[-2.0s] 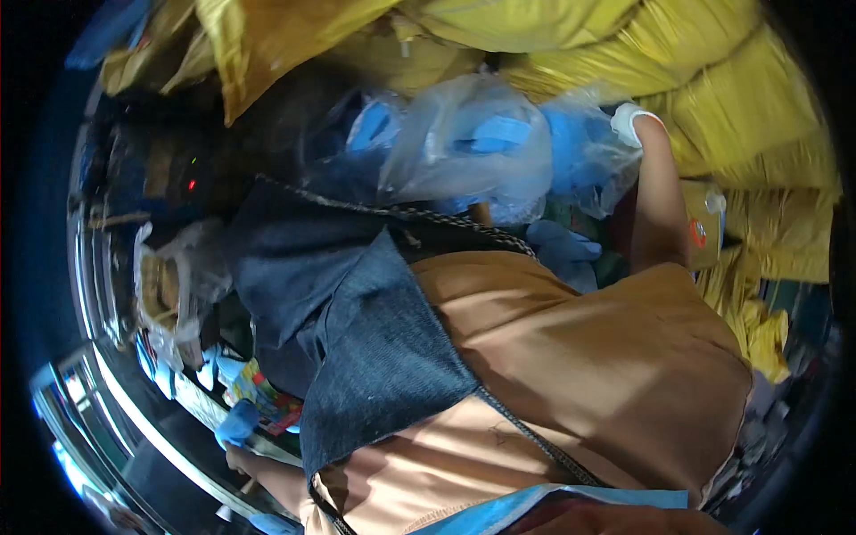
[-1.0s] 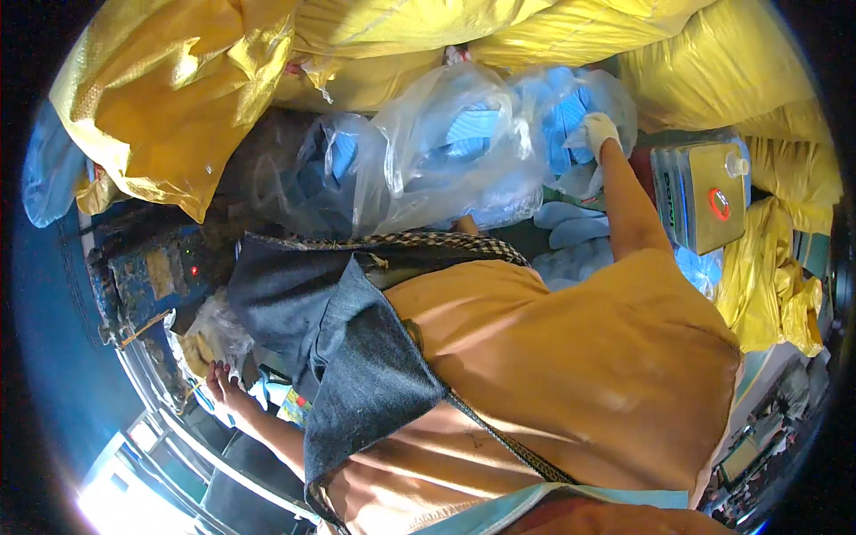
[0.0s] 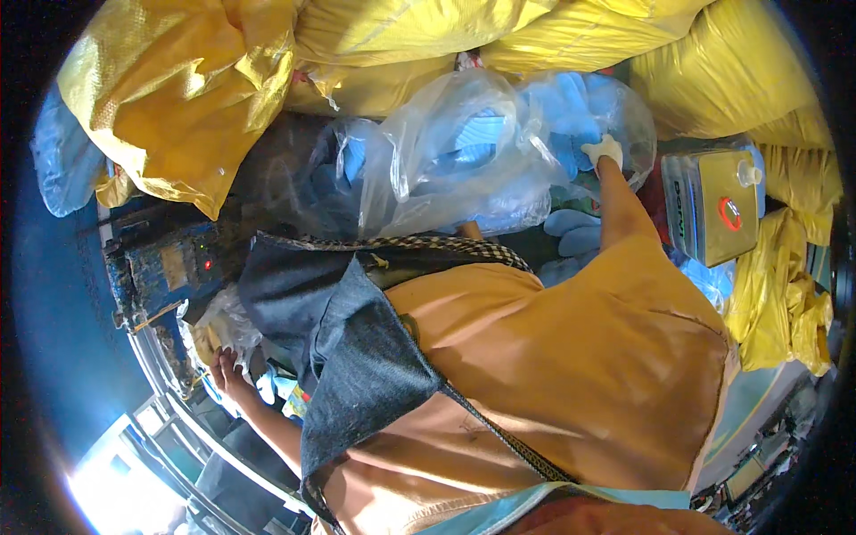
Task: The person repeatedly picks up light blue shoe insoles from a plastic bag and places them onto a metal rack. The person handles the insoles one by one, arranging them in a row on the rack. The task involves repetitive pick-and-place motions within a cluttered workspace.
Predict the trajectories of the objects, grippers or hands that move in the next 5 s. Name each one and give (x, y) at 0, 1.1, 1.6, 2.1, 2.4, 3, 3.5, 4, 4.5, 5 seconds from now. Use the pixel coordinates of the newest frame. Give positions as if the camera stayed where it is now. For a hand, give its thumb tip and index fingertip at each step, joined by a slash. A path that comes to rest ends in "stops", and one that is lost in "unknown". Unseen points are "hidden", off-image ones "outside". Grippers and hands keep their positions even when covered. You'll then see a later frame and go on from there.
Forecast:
stack of light blue insoles: (572, 120) (437, 144) (215, 289) (234, 288) (225, 304) (286, 466) (323, 453) (320, 463) stops
stack of light blue insoles: (580, 110) (429, 110) (220, 250) (232, 288) (230, 306) (306, 438) (285, 425) (287, 439) stops
light blue insole: hidden hidden hidden hidden hidden hidden hidden (333, 446) (227, 418) (182, 344)
left hand: (222, 358)/(219, 350) (294, 298)/(329, 257) (210, 316)/(205, 286) (184, 296)/(195, 250) (197, 318)/(207, 280) (302, 457)/(296, 443) (320, 453)/(331, 469) (328, 456)/(334, 463) (226, 434)/(206, 403) (205, 372)/(201, 350)
right hand: (582, 147)/(603, 144) (544, 109)/(476, 64) (276, 224)/(249, 193) (195, 296)/(174, 294) (179, 322)/(127, 274) (271, 415)/(257, 411) (277, 420)/(279, 415) (287, 421)/(270, 415) (154, 399)/(149, 406) (119, 360)/(120, 359)

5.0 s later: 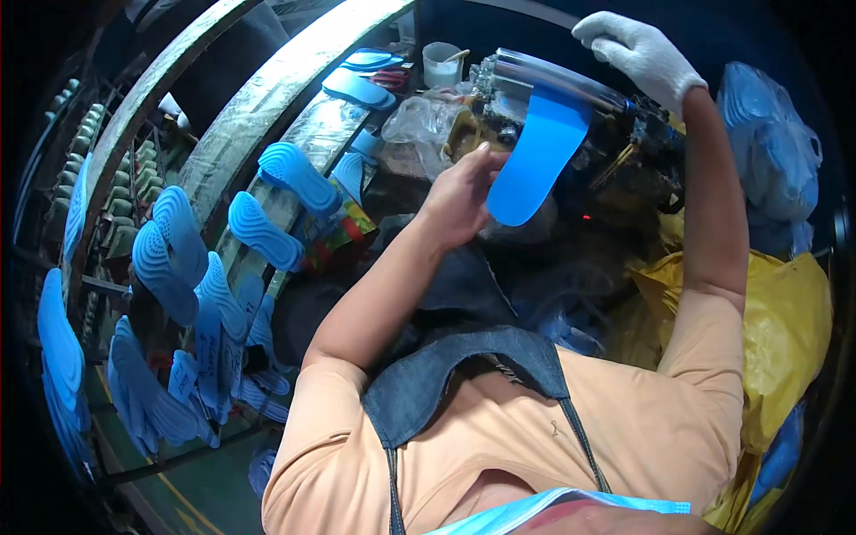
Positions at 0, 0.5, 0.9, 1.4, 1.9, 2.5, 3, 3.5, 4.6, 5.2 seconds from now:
light blue insole: (542, 147) (565, 102) outside outside outside stops
light blue insole: hidden hidden hidden hidden (317, 173) (504, 193) (537, 124) (558, 37) outside hidden
light blue insole: hidden hidden hidden hidden hidden hidden hidden hidden (290, 234) (332, 208)
left hand: (482, 148)/(509, 155) (334, 159)/(302, 157) (344, 171)/(305, 161) (346, 172)/(307, 161) (328, 179)/(302, 166) (457, 199)/(505, 159) (405, 173)/(394, 162) (292, 216)/(258, 214) (291, 218)/(258, 215) (310, 199)/(340, 168)
right hand: (597, 44)/(582, 34) (572, 71)/(568, 71) outside outside outside (578, 22)/(575, 3) (569, 56)/(557, 57) (560, 22)/(557, 23) outside outside

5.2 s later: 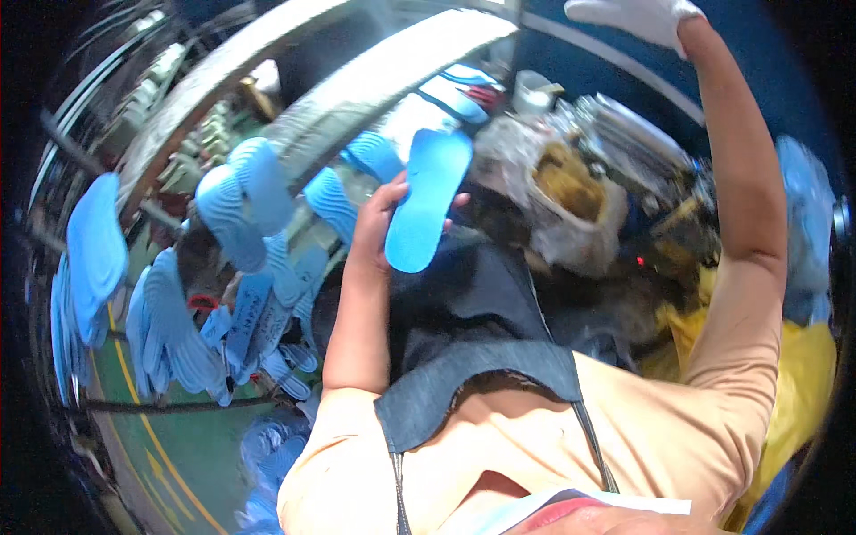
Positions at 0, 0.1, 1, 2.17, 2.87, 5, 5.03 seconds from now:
light blue insole: (427, 198) (511, 196) (614, 148) outside outside stops
light blue insole: hidden hidden hidden (391, 168) (580, 211) (262, 33) (262, 33)
left hand: (410, 184)/(437, 164) (486, 189)/(522, 167) (403, 173)/(369, 164) (416, 180)/(385, 163) (548, 205)/(588, 183) (341, 201)/(326, 188) (347, 199)/(339, 183)
right hand: (572, 10)/outside (608, 29)/outside (626, 117)/(621, 121) outside (650, 70)/(643, 57) outside outside

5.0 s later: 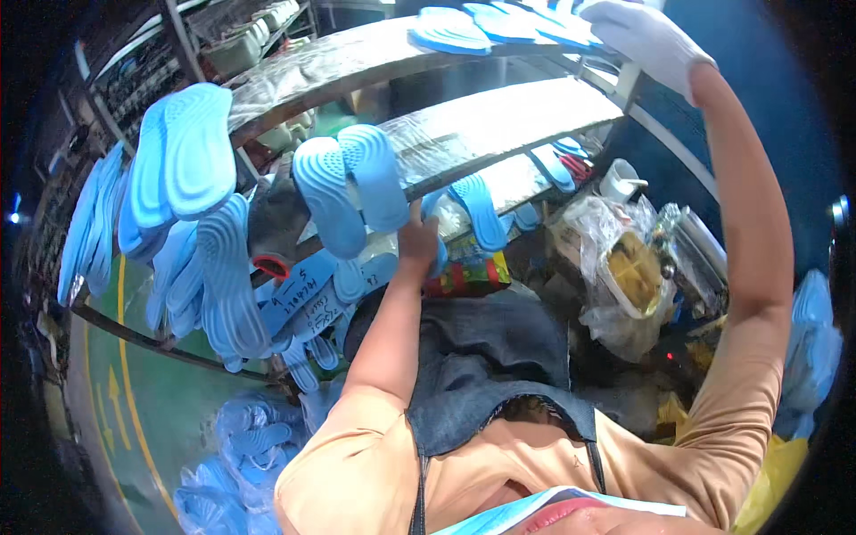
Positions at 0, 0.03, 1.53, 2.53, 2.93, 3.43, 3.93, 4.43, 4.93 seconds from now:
light blue insole: (432, 227) (440, 223) (706, 181) (383, 47) stops
light blue insole: hidden hidden hidden (486, 207) (553, 242) (667, 290) (683, 253) (657, 87) (278, 70)
left hand: (436, 218)/(423, 199) (445, 219)/(439, 200) (497, 220)/(484, 195) (489, 218)/(479, 198) (540, 235)/(564, 211) (652, 275)/(664, 288) (455, 223)/(428, 205) (440, 217)/(426, 206) (442, 215)/(431, 197)
right hand: (602, 26)/(589, 20) (629, 45)/(617, 36) (726, 160)/(717, 157) outside/(443, 2) (708, 120)/(697, 95) (733, 217)/(728, 202) (704, 229)/(700, 230) (700, 74)/(686, 68) (339, 39)/(319, 28)

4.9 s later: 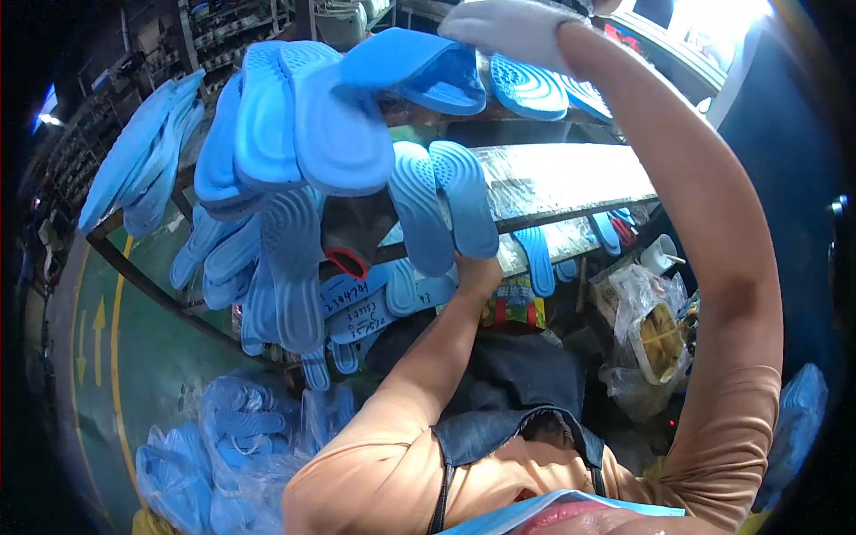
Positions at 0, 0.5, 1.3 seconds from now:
light blue insole: (408, 64) (433, 69) (433, 69)
left hand: (493, 251)/(485, 230) (487, 254)/(475, 238) (672, 355)/(691, 345)
right hand: (472, 58)/(451, 38) (548, 62)/(532, 48) (771, 310)/(769, 294)

